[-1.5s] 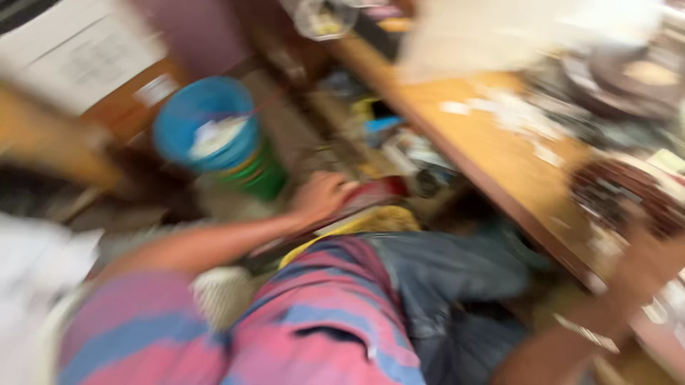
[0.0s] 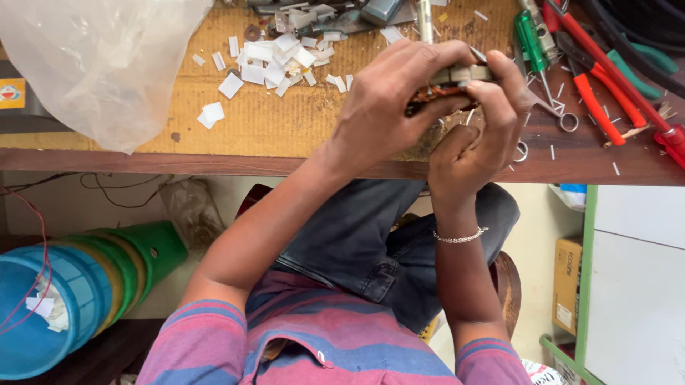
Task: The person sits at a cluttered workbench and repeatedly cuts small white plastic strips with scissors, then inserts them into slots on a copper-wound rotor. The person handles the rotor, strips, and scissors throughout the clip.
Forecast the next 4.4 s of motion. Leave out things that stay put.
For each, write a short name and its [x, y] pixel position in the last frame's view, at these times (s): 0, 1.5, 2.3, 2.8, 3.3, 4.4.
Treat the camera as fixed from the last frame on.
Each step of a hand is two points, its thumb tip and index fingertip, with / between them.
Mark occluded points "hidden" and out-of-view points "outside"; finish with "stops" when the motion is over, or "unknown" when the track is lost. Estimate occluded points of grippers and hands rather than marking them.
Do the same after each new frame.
copper-wound rotor: [449, 86] [439, 91] [450, 85] [447, 67] stops
metal scissors: [538, 105] [538, 105] [538, 105] hidden hidden [479, 172]
small white plastic strip: [214, 111] [214, 111] [214, 111] [214, 111] [234, 106] [442, 123]
left hand: [461, 101]/[463, 48] [433, 104]/[451, 59] [454, 74]/[444, 40] unknown
right hand: [477, 112]/[476, 85] [448, 130]/[462, 98] [538, 148]/[583, 119] unknown

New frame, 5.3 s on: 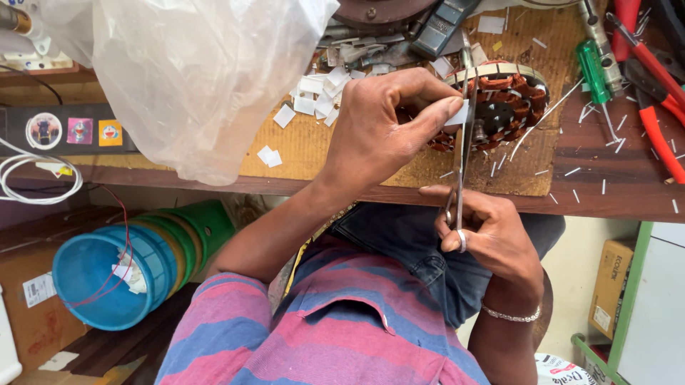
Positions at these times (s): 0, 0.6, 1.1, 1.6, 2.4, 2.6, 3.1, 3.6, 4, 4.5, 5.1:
metal scissors: [462, 160] [455, 168] [539, 154] [479, 165] [462, 163] [466, 167] [471, 162] [584, 112] [573, 113] stops
small white plastic strip: [457, 112] [447, 117] [451, 100] [476, 115] [463, 121] [468, 126] [468, 120] [429, 171] [462, 210] [475, 190] [479, 197]
left hand: [454, 101]/[453, 100] [444, 104]/[448, 107] [444, 105]/[433, 94] [470, 113]/[472, 94] [459, 115]/[457, 101] [463, 119]/[462, 103] [462, 113]/[462, 101] [425, 162]/[422, 141] [461, 199]/[475, 169] [464, 197]/[469, 187] [466, 201]/[472, 192]
right hand: [438, 246]/[427, 194] [435, 241]/[428, 204] [468, 231]/[470, 174] [438, 257]/[431, 193] [431, 258]/[418, 195] [435, 264]/[418, 194] [434, 250]/[430, 202] [585, 158]/[599, 134] [476, 207]/[482, 187] [478, 191]/[491, 189] [474, 192]/[493, 196]

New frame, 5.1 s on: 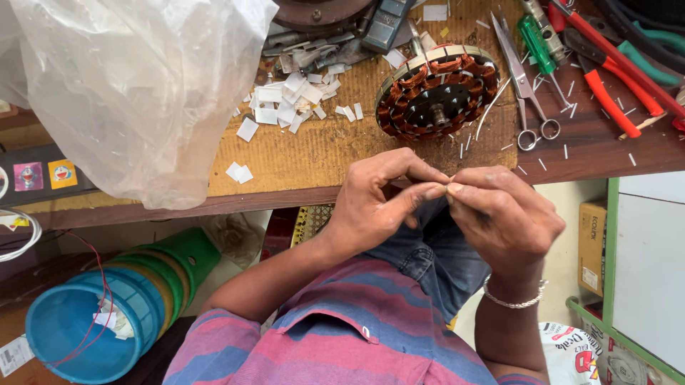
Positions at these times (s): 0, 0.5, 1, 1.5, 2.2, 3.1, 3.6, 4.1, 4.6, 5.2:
copper-wound rotor: [438, 93] [438, 93] [438, 93] [438, 93] [438, 93] [438, 93] [438, 93] [438, 82] [437, 101] [431, 105]
small white plastic strip: [448, 185] [457, 170] [475, 180] [463, 173] [444, 183] [461, 213] [508, 145] [512, 84] [472, 120] [446, 136]
left hand: [436, 191]/[440, 181] [447, 169]/[447, 160] [468, 183]/[476, 168] [446, 182]/[457, 169] [438, 188]/[432, 183] [453, 225]/[459, 200] [463, 160]/[470, 108] [424, 85]/[437, 44] [422, 109]/[432, 93] [432, 132]/[455, 62]
right hand: [441, 181]/[459, 182] [456, 161]/[471, 156] [488, 198]/[496, 170] [463, 171]/[479, 173] [446, 178]/[461, 172] [474, 204]/[474, 196] [525, 149]/[517, 142] [521, 81]/[524, 86] [472, 121]/[485, 118] [445, 138]/[461, 131]

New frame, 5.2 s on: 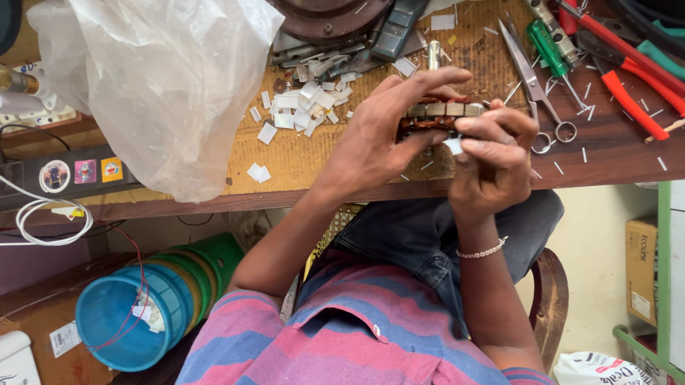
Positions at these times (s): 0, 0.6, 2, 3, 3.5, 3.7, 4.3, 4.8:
copper-wound rotor: [441, 115] [452, 127] [441, 134] [453, 138] [450, 159] [447, 154] [439, 158] [436, 158]
small white plastic strip: [454, 145] [475, 135] [464, 142] [460, 141] [454, 171] [458, 167] [446, 174] [444, 175]
left hand: [441, 141]/[459, 75] [453, 141]/[469, 100] [448, 150]/[455, 115] [450, 160]/[455, 124] [447, 187]/[457, 146] [454, 183]/[454, 129] [451, 181]/[430, 141] [451, 182]/[428, 144]
right hand: [452, 147]/[469, 140] [476, 133]/[490, 132] [466, 135]/[476, 132] [456, 139]/[450, 143] [449, 176]/[480, 143] [449, 173]/[473, 138] [439, 176]/[460, 146] [438, 174]/[456, 146]

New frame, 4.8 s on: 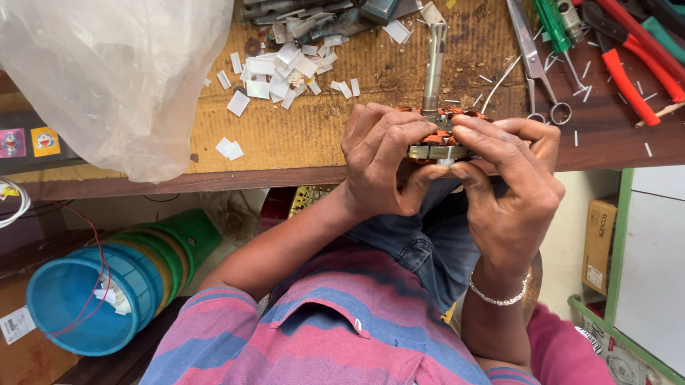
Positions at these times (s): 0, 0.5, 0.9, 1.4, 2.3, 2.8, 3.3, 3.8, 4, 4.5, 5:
copper-wound rotor: [437, 141] [443, 140] [443, 122] [437, 140] [430, 94] [430, 101] [427, 102] [432, 99] [422, 93] [446, 81] [446, 68]
metal scissors: [534, 66] [534, 66] [534, 66] [534, 66] [534, 66] [534, 66] [534, 66] [534, 66] [534, 66] [534, 66] [553, 70]
small white plastic strip: [445, 160] [457, 155] [469, 132] hidden hidden hidden hidden hidden hidden hidden hidden
left hand: [453, 169]/[429, 125] [457, 165]/[436, 129] [432, 158]/[428, 92] [416, 157]/[421, 126] [419, 114]/[431, 94] [429, 132]/[414, 69] [420, 122]/[430, 110] [423, 129]/[440, 116] [427, 127]/[428, 105] [266, 133]/[263, 120] [257, 195]/[236, 159]
right hand: [439, 160]/[461, 128] [444, 157]/[467, 125] [458, 135]/[480, 107] [460, 152]/[477, 126] [465, 128]/[476, 95] [462, 140]/[473, 93] [464, 134]/[471, 117] [460, 130]/[475, 115] [457, 126]/[465, 105] [488, 104]/[501, 48] [556, 121]/[578, 100]

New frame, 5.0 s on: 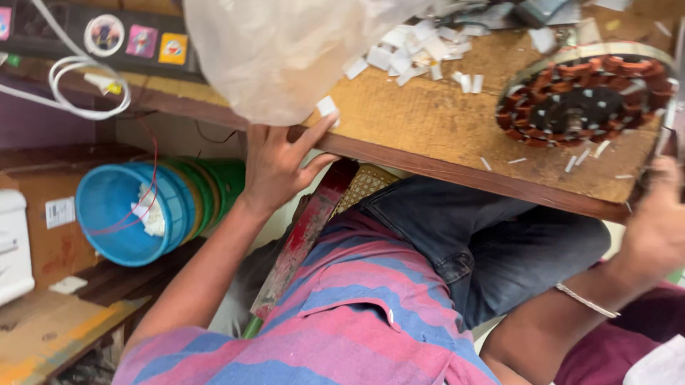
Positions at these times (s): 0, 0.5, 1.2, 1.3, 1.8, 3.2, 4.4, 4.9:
metal scissors: [666, 134] [680, 150] [660, 232] [632, 217] [552, 176] [623, 193] [549, 196] outside
small white plastic strip: [330, 112] [340, 97] [570, 149] [590, 143] [597, 124] [567, 151] [605, 166] [576, 140]
left hand: [331, 161]/[330, 120] [330, 111]/[333, 106] [550, 142]/[565, 131] [566, 139]/[581, 127] [583, 113]/[587, 105] [555, 133]/[553, 121] [594, 152]/[595, 150] [556, 135]/[552, 130]
right hand: [653, 185]/[684, 171] [644, 207]/outside [577, 255]/[596, 224] [540, 258]/[549, 216] [497, 259]/[488, 205] [531, 260]/[522, 196] [486, 280]/[482, 218] [592, 239]/[616, 210]

